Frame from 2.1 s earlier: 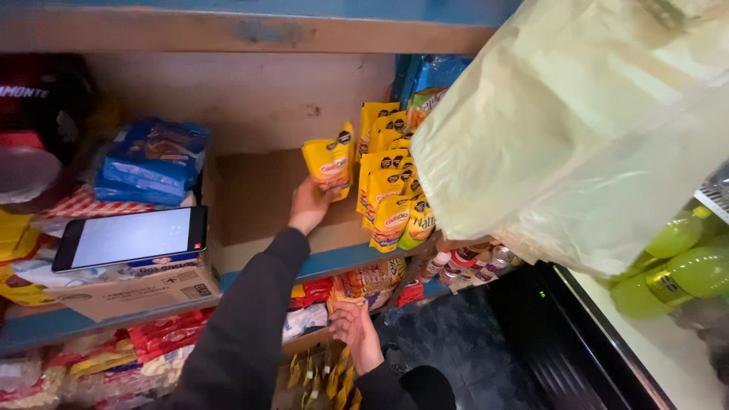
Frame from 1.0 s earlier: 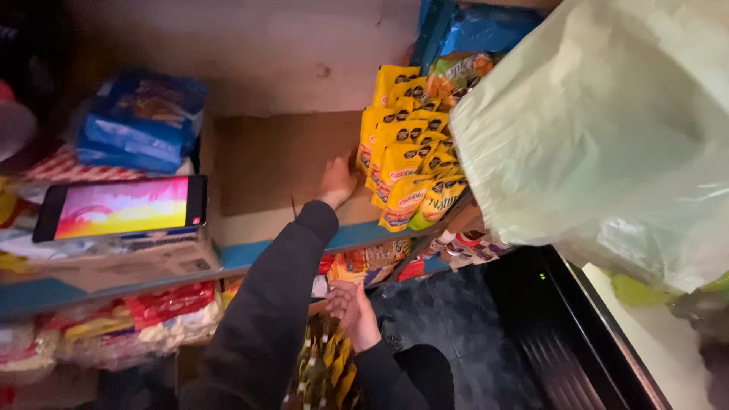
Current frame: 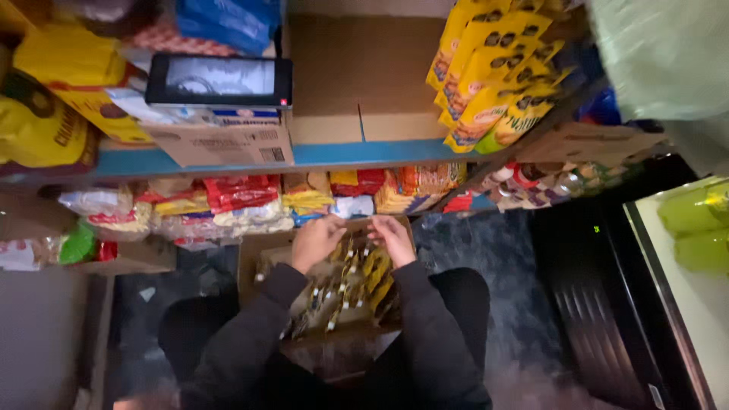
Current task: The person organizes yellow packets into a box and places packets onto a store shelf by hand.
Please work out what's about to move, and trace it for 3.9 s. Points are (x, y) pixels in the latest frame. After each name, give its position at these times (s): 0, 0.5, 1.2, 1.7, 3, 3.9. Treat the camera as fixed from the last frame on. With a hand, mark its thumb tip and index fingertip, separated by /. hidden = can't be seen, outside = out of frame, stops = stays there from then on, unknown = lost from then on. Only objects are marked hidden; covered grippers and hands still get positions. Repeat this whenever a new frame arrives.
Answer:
yellow mayonnaise pouch: hidden hidden hidden hidden (360, 256) (370, 236)
left hand: (345, 233)/(341, 240) (322, 257)/(319, 259) (333, 266)/(332, 259) (321, 263)/(323, 253) (341, 236)/(331, 217) (369, 283)/(353, 248)
right hand: (374, 219)/(372, 218) (372, 227)/(371, 223) (393, 228)/(387, 223) (400, 231)/(394, 226) (355, 281)/(351, 261) (362, 262)/(362, 245)

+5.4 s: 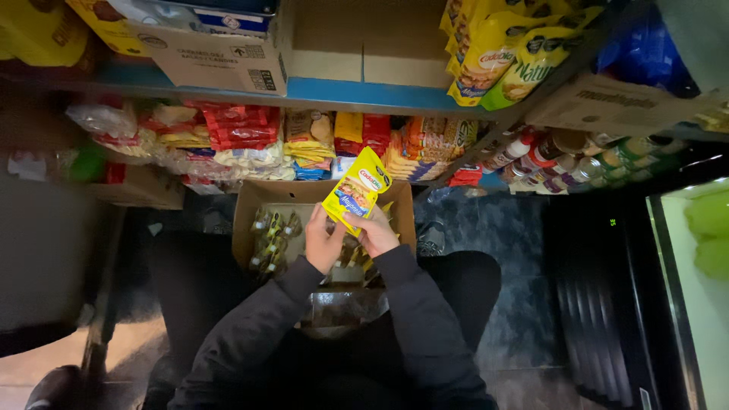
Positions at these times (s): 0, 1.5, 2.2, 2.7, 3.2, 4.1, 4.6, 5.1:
yellow mayonnaise pouch: (358, 190) (376, 100) outside outside outside outside stops
left hand: (344, 215)/(343, 205) (381, 148)/(376, 123) outside outside (457, 13)/outside (415, 101)/(423, 86) (340, 218)/(339, 216) (332, 225)/(323, 229)
right hand: (341, 212)/(349, 196) (409, 173)/(391, 159) (399, 162)/(377, 158) (400, 163)/(374, 162) (397, 162)/(372, 162) (401, 166)/(377, 168) (384, 182)/(383, 178) (379, 183)/(381, 177)

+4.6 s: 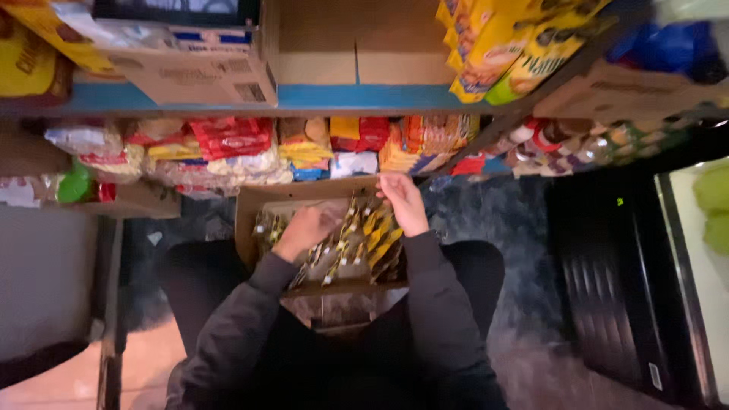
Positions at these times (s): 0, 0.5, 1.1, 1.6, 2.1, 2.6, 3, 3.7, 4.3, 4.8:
yellow mayonnaise pouch: hidden hidden hidden hidden hidden hidden hidden (367, 235) (374, 192) (378, 172)
left hand: (339, 221)/(339, 218) (332, 226)/(323, 231) (343, 222)/(339, 227) (353, 237)/(355, 233) (375, 251)/(370, 257) (372, 249)/(363, 249) (374, 248)/(372, 241) (349, 218)/(366, 215) (333, 184)/(320, 160) (361, 200)/(359, 172)
right hand: (383, 181)/(381, 176) (378, 184)/(379, 177) (395, 189)/(394, 182) (413, 191)/(412, 182) (428, 194)/(428, 183) (426, 191)/(424, 180) (416, 190)/(416, 183) (396, 217)/(360, 215) (356, 217)/(363, 195) (369, 184)/(371, 177)

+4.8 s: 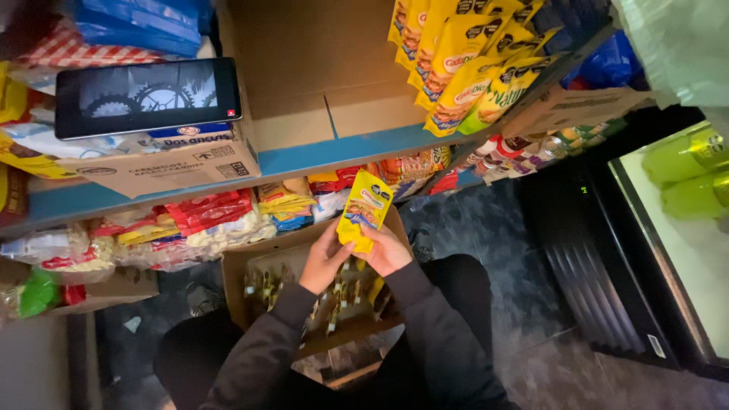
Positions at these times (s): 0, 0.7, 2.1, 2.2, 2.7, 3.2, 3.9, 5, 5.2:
yellow mayonnaise pouch: (364, 211) (357, 223) (368, 218) (363, 217) (348, 237) (348, 180) outside outside outside
left hand: (354, 243)/(346, 214) (336, 237)/(334, 220) (359, 269)/(353, 238) (356, 267)/(349, 249) (353, 263)/(346, 241) (364, 209)/(349, 188) (348, 36)/(335, 10) (399, 16)/outside (396, 27)/outside
right hand: (359, 224)/(358, 216) (342, 235)/(347, 222) (342, 246)/(358, 216) (342, 250)/(356, 218) (345, 262)/(350, 230) (389, 207)/(369, 211) (373, 208)/(358, 217) (364, 207)/(349, 216) (365, 209)/(351, 218)

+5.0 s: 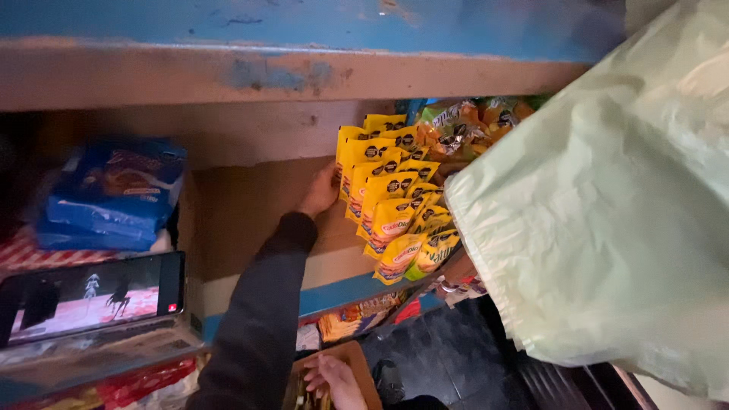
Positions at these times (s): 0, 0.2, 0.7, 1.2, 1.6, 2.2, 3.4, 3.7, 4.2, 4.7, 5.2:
yellow mayonnaise pouch: (347, 146) (345, 145) (329, 203) stops
yellow mayonnaise pouch: hidden hidden hidden hidden hidden hidden hidden outside outside outside (303, 387)
left hand: (348, 178)/(351, 164) (346, 186)/(342, 159) (330, 233)/(334, 222) (296, 391)/(303, 373) outside outside outside/(320, 409) outside outside (258, 401)/(257, 381) outside/(271, 381)
right hand: (321, 352)/(306, 363) (323, 355)/(307, 366) (325, 364)/(315, 370) (329, 369)/(326, 369) (356, 370)/(352, 369) (392, 381)/(386, 378) (384, 391)/(380, 384) (368, 392)/(359, 382) outside outside outside/(299, 385)

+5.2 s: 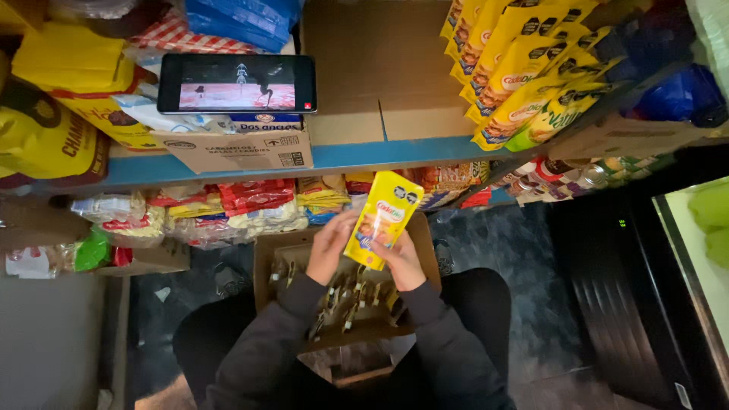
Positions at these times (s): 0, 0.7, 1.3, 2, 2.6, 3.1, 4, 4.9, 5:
yellow mayonnaise pouch: (384, 220) (404, 211) (398, 216) (399, 220) (397, 220) (401, 220) (417, 218) (395, 222) (397, 203)
left hand: (349, 227)/(357, 209) (387, 247)/(381, 218) (382, 237)/(379, 214) (382, 242)/(379, 216) (370, 237)/(371, 221) (379, 242)/(378, 220) (394, 264)/(392, 238) (402, 260)/(393, 236) (414, 241)/(401, 213)
right hand: (368, 242)/(378, 220) (379, 236)/(394, 212) (396, 229)/(389, 221) (390, 228)/(386, 225) (380, 234)/(385, 221) (385, 234)/(388, 221) (382, 249)/(404, 217) (385, 257)/(391, 226) (427, 219)/(418, 199)

